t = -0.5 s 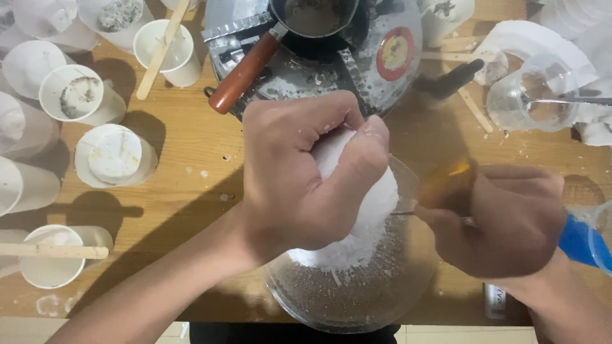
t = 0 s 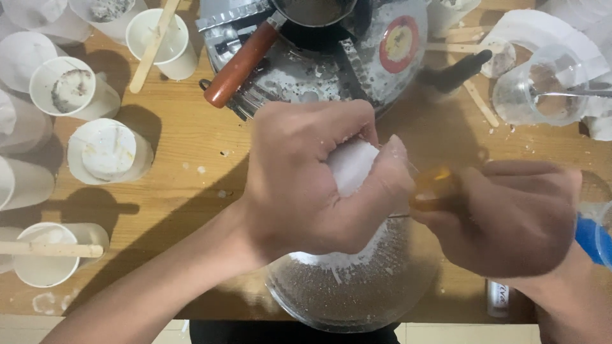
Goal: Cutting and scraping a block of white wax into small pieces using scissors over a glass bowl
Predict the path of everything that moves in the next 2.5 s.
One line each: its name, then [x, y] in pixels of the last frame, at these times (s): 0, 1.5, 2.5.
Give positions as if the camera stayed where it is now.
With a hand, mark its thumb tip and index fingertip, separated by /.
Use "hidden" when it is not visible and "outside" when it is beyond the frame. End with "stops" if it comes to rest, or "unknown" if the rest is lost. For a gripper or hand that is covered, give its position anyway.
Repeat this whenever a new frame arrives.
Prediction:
white wax block: [352, 167] [351, 151] [416, 165]
orange-handled scissors: [432, 196] [467, 182] [444, 216]
left hand: [397, 148]/[344, 182] [404, 111]/[380, 160] [434, 136]/[422, 138]
right hand: [415, 207]/[452, 213] [454, 183]/[474, 214] [398, 232]/[409, 157]

